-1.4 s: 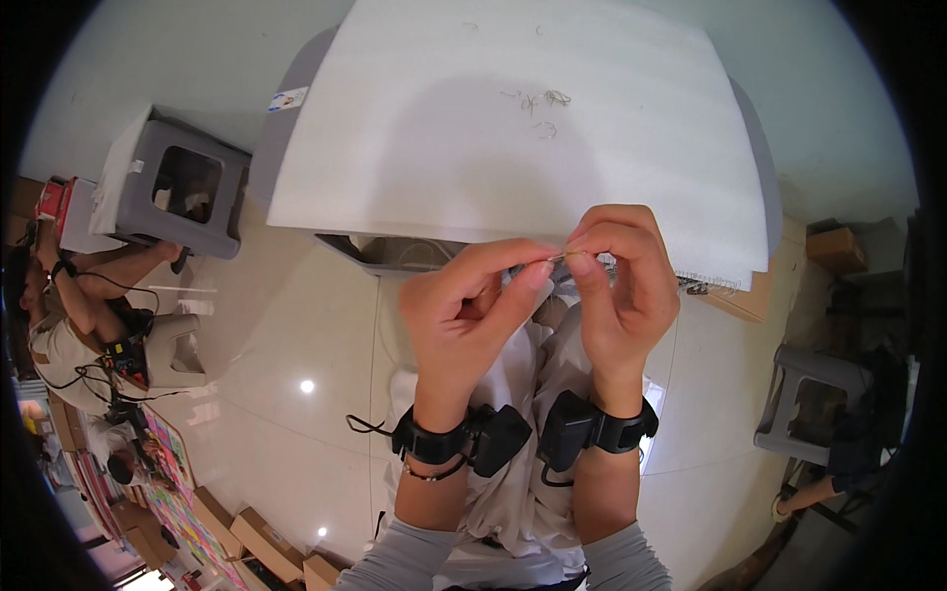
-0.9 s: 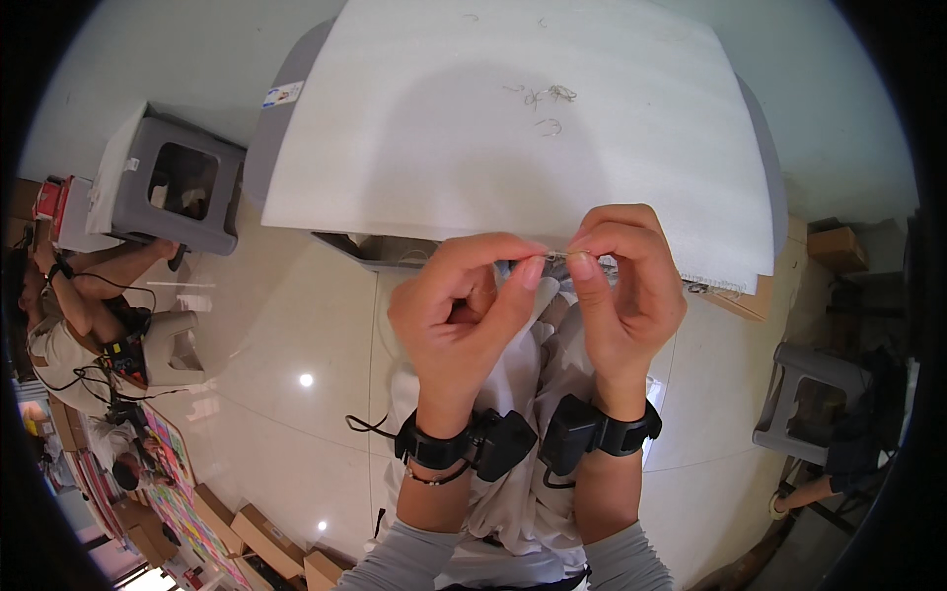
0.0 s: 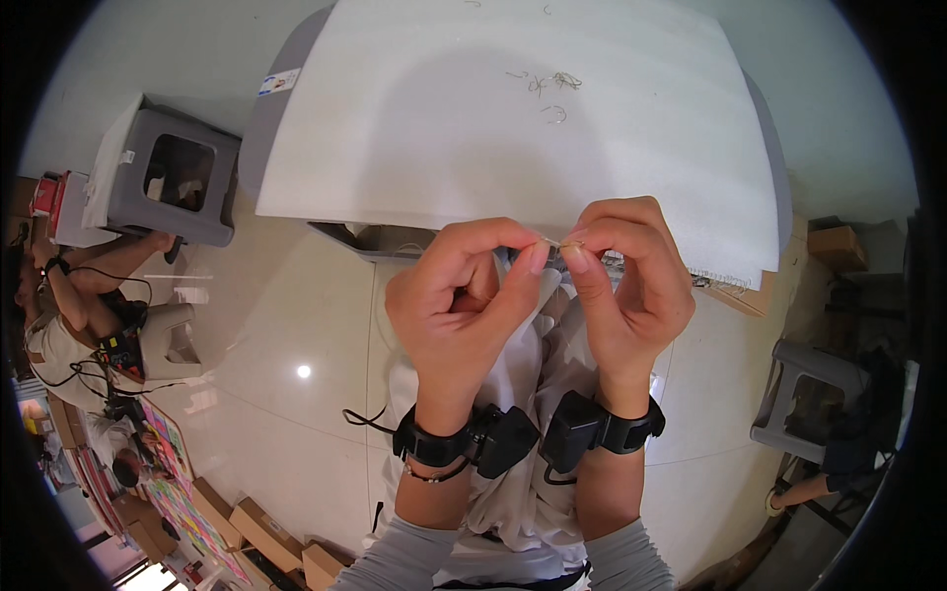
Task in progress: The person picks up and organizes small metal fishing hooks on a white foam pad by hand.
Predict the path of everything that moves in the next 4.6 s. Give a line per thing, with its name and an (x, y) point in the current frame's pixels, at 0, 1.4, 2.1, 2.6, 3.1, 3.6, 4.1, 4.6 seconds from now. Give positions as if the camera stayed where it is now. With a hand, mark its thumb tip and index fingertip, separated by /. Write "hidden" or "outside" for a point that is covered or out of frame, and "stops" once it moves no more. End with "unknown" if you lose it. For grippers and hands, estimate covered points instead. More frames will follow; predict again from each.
small metal fishing hook with line: (562, 245) (581, 216) (577, 214) (564, 215) (564, 213) (543, 205) stops
left hand: (537, 247)/(522, 231) (473, 239)/(503, 263) (472, 228)/(502, 254) (523, 211)/(524, 204) (540, 220)/(534, 205) (520, 217)/(510, 209) (524, 215)/(517, 202) (522, 218)/(519, 207)
right hand: (558, 242)/(575, 237) (570, 218)/(579, 218) (567, 213)/(579, 215) (563, 210)/(574, 212) (565, 209)/(574, 209) (547, 209)/(555, 207) (548, 204)/(560, 203) (545, 208)/(552, 201)

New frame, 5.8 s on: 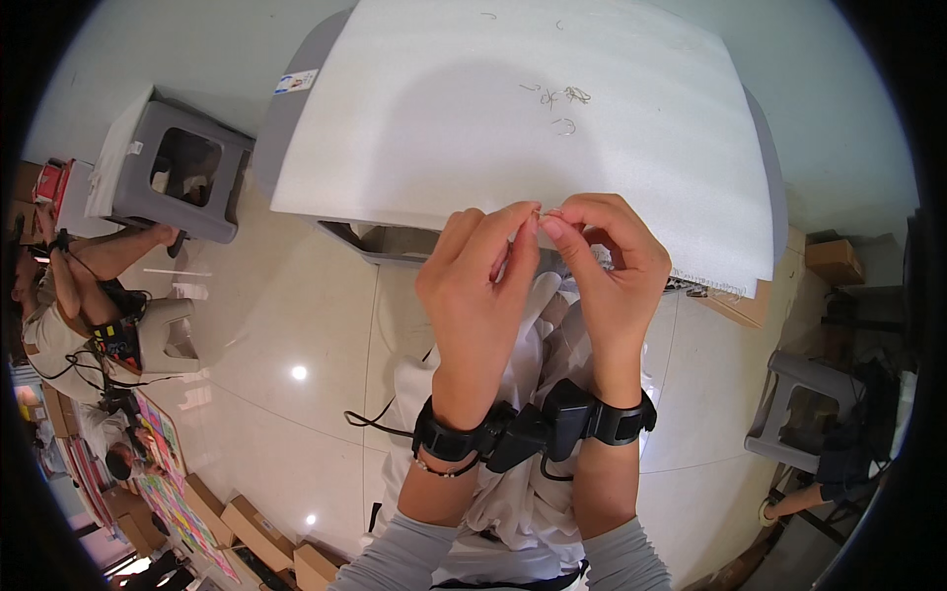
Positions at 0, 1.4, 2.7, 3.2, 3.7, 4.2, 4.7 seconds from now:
small metal fishing hook with line: (543, 214) (581, 210) (477, 195) (481, 193) (648, 226) (663, 210) (741, 230)
left hand: (524, 222)/(531, 203) (534, 220)/(536, 201) (474, 202)/(482, 194) (471, 199)/(483, 188) (474, 206)/(480, 182) (385, 211)/(380, 178) (348, 222)/(344, 206)
right hand: (549, 219)/(561, 215) (582, 213)/(595, 214) (611, 212)/(609, 205) (586, 229)/(581, 222) (651, 223)/(636, 226) (665, 205)/(654, 216) (746, 239)/(735, 234)

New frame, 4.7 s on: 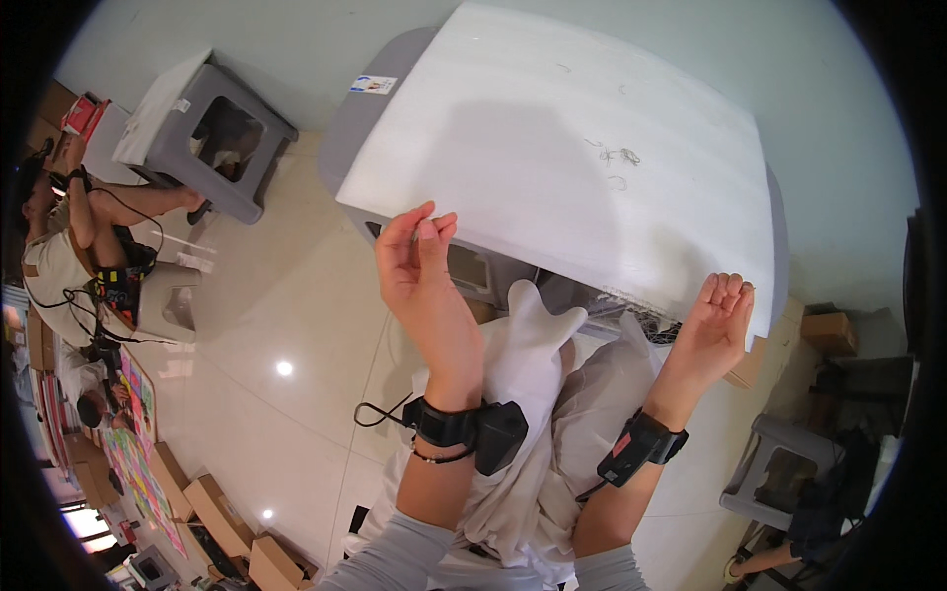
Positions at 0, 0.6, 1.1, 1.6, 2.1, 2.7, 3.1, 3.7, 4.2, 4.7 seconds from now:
small metal fishing hook with line: (747, 287) (761, 294) (807, 197) (748, 114) (663, 165) (638, 163) (659, 273) (659, 263) (754, 354) (732, 339)
left hand: (425, 224)/(419, 209) (419, 201)/(412, 180) (422, 73)/(428, 60) (432, 39)/(425, 37) (433, 41)/(415, 36) (534, 137)/(539, 137) (583, 240)/(576, 250) (594, 306)/(584, 301) (597, 284)/(577, 284) (580, 261)/(573, 254)
right hand: (751, 294)/(742, 289) (764, 296)/(754, 291) (805, 189)/(796, 191) (748, 117)/(745, 119) (669, 171)/(675, 169) (653, 164)/(646, 162) (668, 268)/(656, 285) (664, 262)/(656, 296) (757, 350)/(753, 347) (735, 343)/(733, 343)

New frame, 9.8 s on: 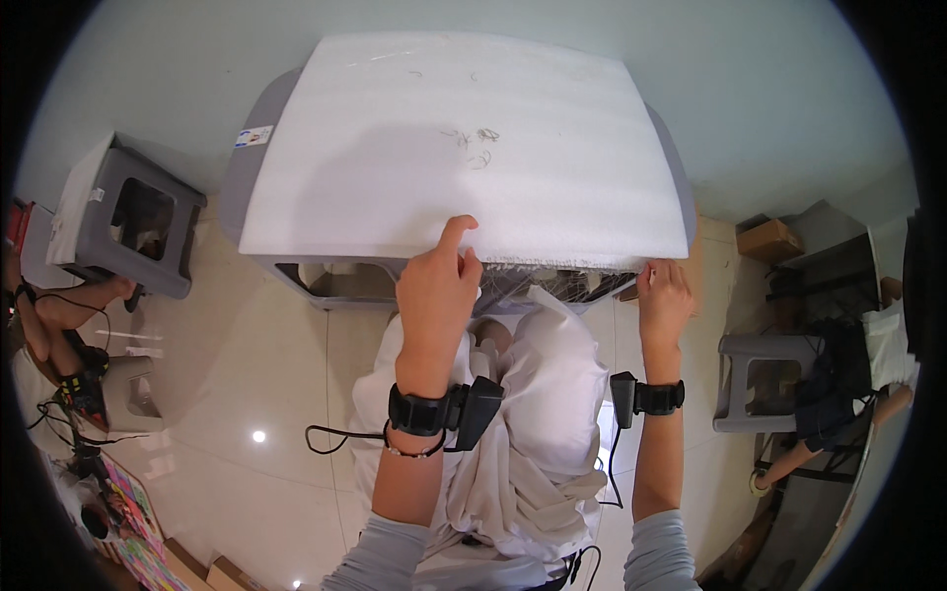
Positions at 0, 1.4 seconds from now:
right hand: (650, 267)/(655, 269) (672, 294)/(670, 295)

